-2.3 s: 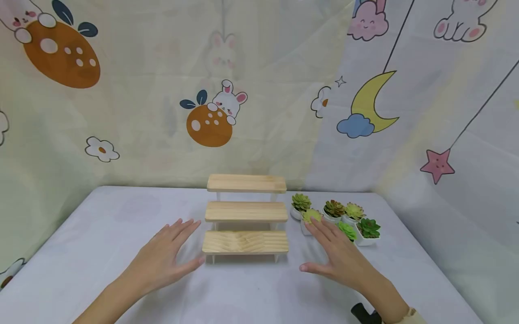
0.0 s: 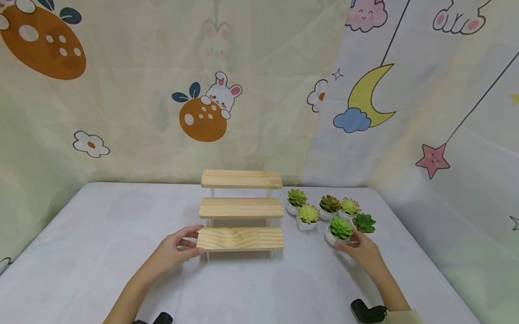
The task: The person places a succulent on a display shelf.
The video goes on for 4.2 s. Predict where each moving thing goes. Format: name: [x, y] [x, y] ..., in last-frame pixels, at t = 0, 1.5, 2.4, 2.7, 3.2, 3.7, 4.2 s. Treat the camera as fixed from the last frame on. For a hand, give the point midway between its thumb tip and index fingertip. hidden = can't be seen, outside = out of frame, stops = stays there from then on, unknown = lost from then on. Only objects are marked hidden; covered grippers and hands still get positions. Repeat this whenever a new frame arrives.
bright green succulent in round white pot: [339, 231] [331, 231] [327, 226] [313, 225] [286, 228] [264, 231] [244, 229]
right hand: [347, 237] [335, 236] [330, 235] [315, 230] [287, 234] [265, 238] [245, 236]

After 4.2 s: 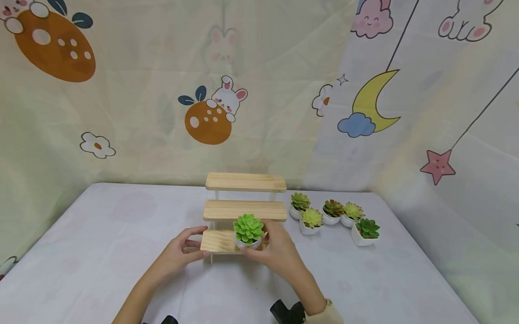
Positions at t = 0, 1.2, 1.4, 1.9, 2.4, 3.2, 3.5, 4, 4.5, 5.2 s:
bright green succulent in round white pot: [248, 231] [233, 231] stops
right hand: [249, 239] [236, 236] [236, 236] [240, 233] [268, 223] [317, 211] [319, 216] [316, 223] stops

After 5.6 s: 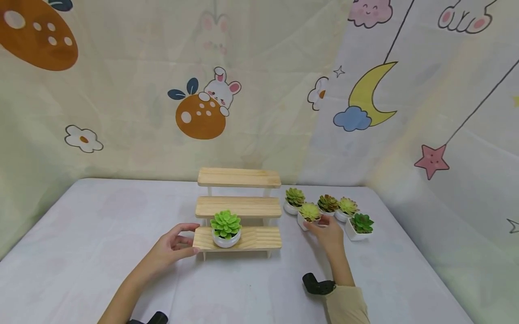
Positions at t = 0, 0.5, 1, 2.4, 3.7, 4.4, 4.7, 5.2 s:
pale yellow-green succulent in angular white pot: [309, 215] [313, 212] [310, 213] [258, 228] stops
right hand: [316, 221] [321, 218] [318, 217] [266, 231] stops

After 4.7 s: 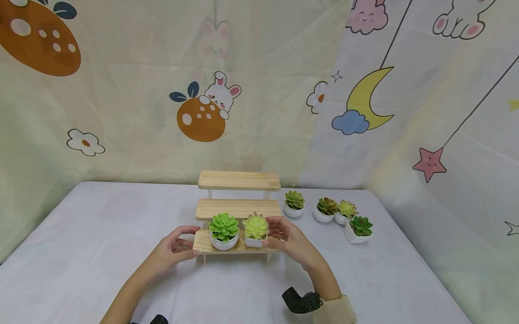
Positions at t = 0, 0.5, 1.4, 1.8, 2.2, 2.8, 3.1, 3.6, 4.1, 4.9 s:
right hand: [265, 231] [263, 231] [264, 232] [270, 232] [301, 221] [351, 211] [367, 212] [371, 222] [367, 232] [368, 237]

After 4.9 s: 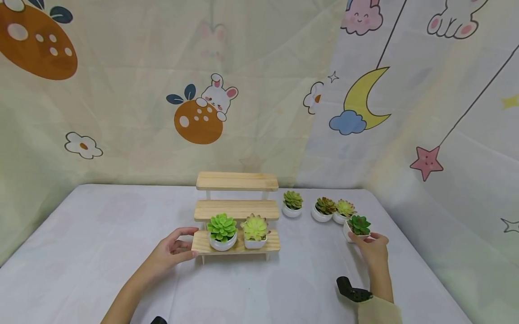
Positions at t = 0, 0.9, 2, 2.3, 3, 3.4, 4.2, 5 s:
dark green succulent in square white pot: [358, 229] [357, 228] [333, 208] [322, 203] [289, 201] [280, 202] [263, 199] [245, 198]
right hand: [367, 236] [366, 235] [344, 213] [331, 208] [299, 207] [288, 207] [273, 200] [254, 197]

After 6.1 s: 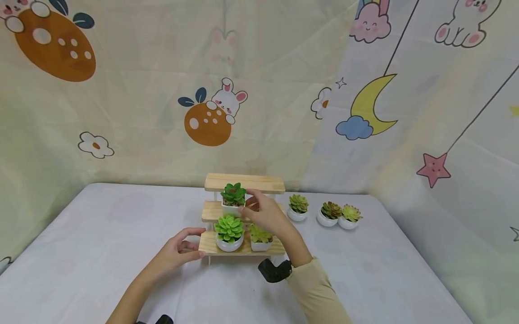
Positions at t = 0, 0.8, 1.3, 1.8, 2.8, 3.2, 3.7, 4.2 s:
right hand: [242, 198] [241, 198] [253, 197] [285, 195] [305, 203] [305, 208] [304, 210] [303, 212]

